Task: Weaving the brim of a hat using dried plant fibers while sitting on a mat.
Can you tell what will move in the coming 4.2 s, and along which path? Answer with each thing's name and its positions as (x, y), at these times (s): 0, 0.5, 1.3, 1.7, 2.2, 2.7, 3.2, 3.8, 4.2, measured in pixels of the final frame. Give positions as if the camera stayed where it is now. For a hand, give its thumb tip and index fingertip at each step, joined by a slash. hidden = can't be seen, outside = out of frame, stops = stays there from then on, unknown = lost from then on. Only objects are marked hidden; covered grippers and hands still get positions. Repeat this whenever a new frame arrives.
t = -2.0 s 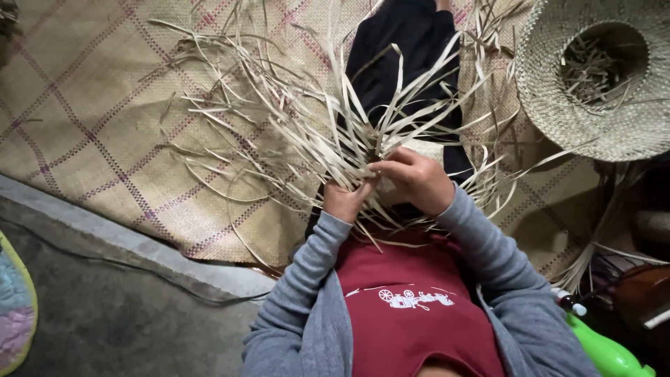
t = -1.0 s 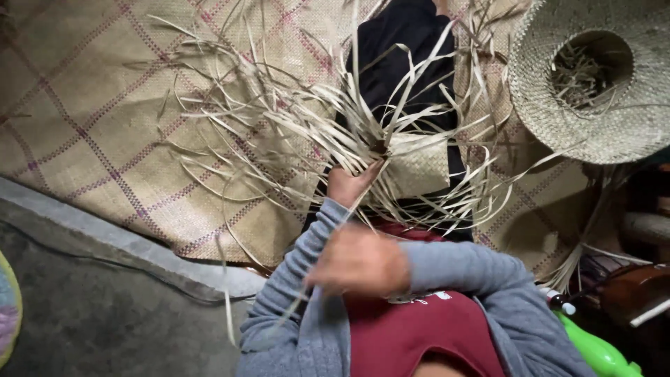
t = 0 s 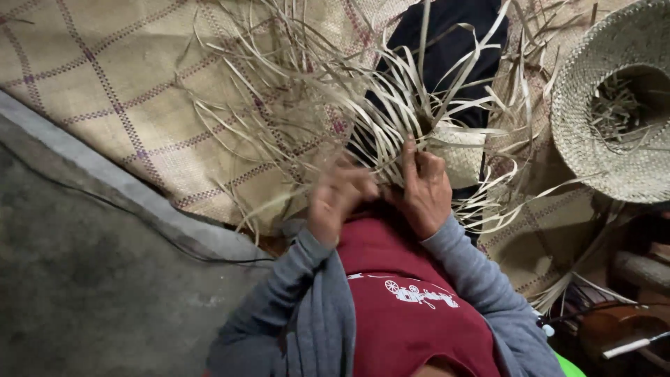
partly woven straw hat with loose fibers: (434, 150) (438, 150) (426, 157) (457, 143) (477, 153) (442, 137) (442, 140) (447, 142) (458, 148)
left hand: (365, 194)/(359, 184) (379, 170)/(376, 163) (373, 174)/(369, 170) (385, 170)/(383, 164) (381, 164)/(382, 160) (387, 155)/(382, 152) (390, 161)/(392, 158) (392, 160)/(392, 156) (391, 168)/(398, 163)
right hand: (384, 185)/(408, 139) (385, 189)/(410, 140) (437, 176)/(449, 144) (421, 163)/(423, 156) (567, 208)/(558, 194) (490, 171)/(465, 132) (402, 155)/(402, 145) (409, 182)/(398, 170) (400, 165)/(405, 149)

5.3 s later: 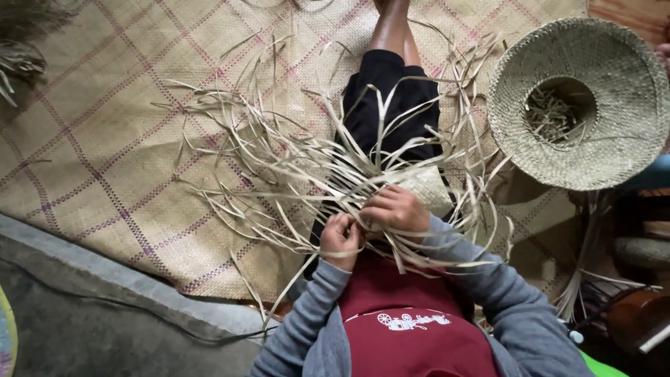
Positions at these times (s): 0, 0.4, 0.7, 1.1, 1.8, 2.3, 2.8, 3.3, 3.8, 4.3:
partly woven straw hat with loose fibers: (400, 192) (394, 191) (399, 190) (395, 191) (389, 195) (384, 196) stops
right hand: (361, 220)/(363, 214) (363, 208)/(365, 204) (370, 223)/(369, 217) (367, 219)/(365, 211) (368, 221)/(370, 219) (357, 202)/(362, 203) (363, 205)/(366, 202) (366, 207)/(365, 203) (374, 210)/(375, 211) (371, 199)/(369, 198)

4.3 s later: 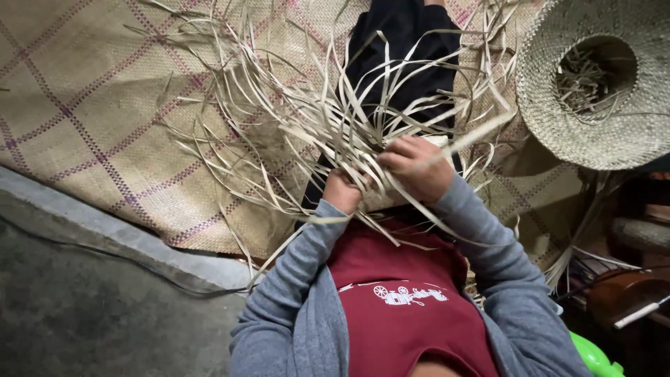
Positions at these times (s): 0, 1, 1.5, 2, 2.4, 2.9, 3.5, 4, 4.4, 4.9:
partly woven straw hat with loose fibers: (394, 165) (393, 168) (389, 169) (393, 169) (397, 164) (391, 149) (391, 155) (383, 160) (404, 154) (398, 148)
left hand: (370, 179)/(366, 177) (367, 170)/(362, 169) (366, 169)/(362, 169) (364, 163)/(361, 165) (366, 157)/(363, 159) (360, 156)/(355, 154) (367, 152)/(365, 153) (365, 152)/(350, 149) (370, 156)/(359, 153) (362, 152)/(357, 149)
right hand: (382, 163)/(380, 162) (389, 192)/(393, 183) (378, 158)/(385, 154) (395, 187)/(395, 182) (345, 229)/(367, 164) (388, 194)/(387, 183) (444, 223)/(443, 203) (419, 238)/(413, 226) (467, 215)/(473, 206) (542, 218)/(568, 192)

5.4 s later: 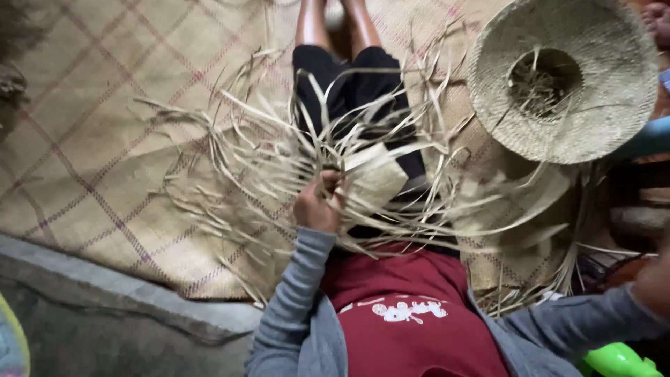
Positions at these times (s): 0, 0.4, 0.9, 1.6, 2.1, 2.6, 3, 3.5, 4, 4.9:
partly woven straw hat with loose fibers: (362, 180) (373, 177) (370, 177) (367, 182) (372, 190) (367, 179) (367, 178) (372, 179) (368, 176) (362, 180)
left hand: (338, 190)/(339, 177) (351, 186)/(349, 176) (353, 185)/(349, 177) (350, 175)/(341, 181) (200, 119)/(211, 127) (311, 213)/(309, 214) (316, 208)/(322, 208) (283, 229)/(290, 225) (347, 192)/(341, 202) (329, 206)/(320, 209)
right hand: (610, 221)/(640, 238) (349, 282)/(344, 221) (361, 253)/(347, 206) (345, 242)/(345, 213) (349, 232)/(348, 210) (347, 232)/(355, 207) (352, 220)/(359, 213) (352, 237)/(362, 209) (353, 229)/(359, 209) (312, 240)/(310, 234)

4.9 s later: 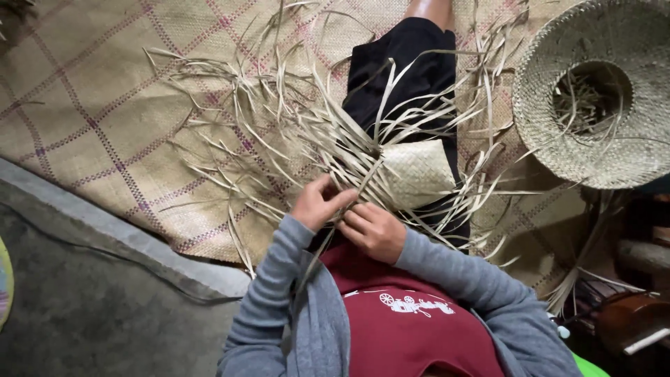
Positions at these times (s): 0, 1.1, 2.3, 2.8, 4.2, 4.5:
partly woven straw hat with loose fibers: (400, 174) (393, 174) (401, 181) (395, 177) (404, 192) (413, 189)
left hand: (356, 193)/(344, 193) (345, 202)/(345, 206) (323, 219)/(338, 205) (334, 198)/(332, 196) (353, 205)/(352, 200) (361, 204)/(360, 200)
right hand: (341, 228)/(338, 220) (382, 211)/(394, 163) (351, 231)/(359, 184) (351, 233)/(347, 187) (650, 297)/(643, 292) (434, 183)/(429, 161)

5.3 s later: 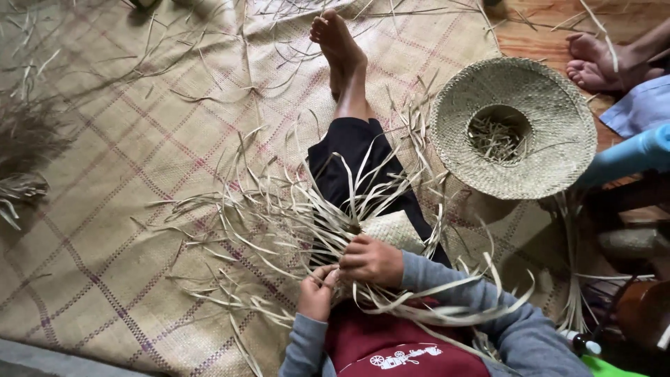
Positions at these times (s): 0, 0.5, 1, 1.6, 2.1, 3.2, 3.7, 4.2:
partly woven straw hat with loose fibers: (375, 237) (373, 237) (374, 241) (376, 244) (370, 244) (364, 244) stops
right hand: (344, 275)/(342, 273) (332, 267)/(334, 260) (346, 274)/(337, 265) (340, 273)/(334, 264) (336, 263)/(338, 261) (333, 263)/(332, 260) (341, 270)/(347, 270) (338, 267)/(337, 264)

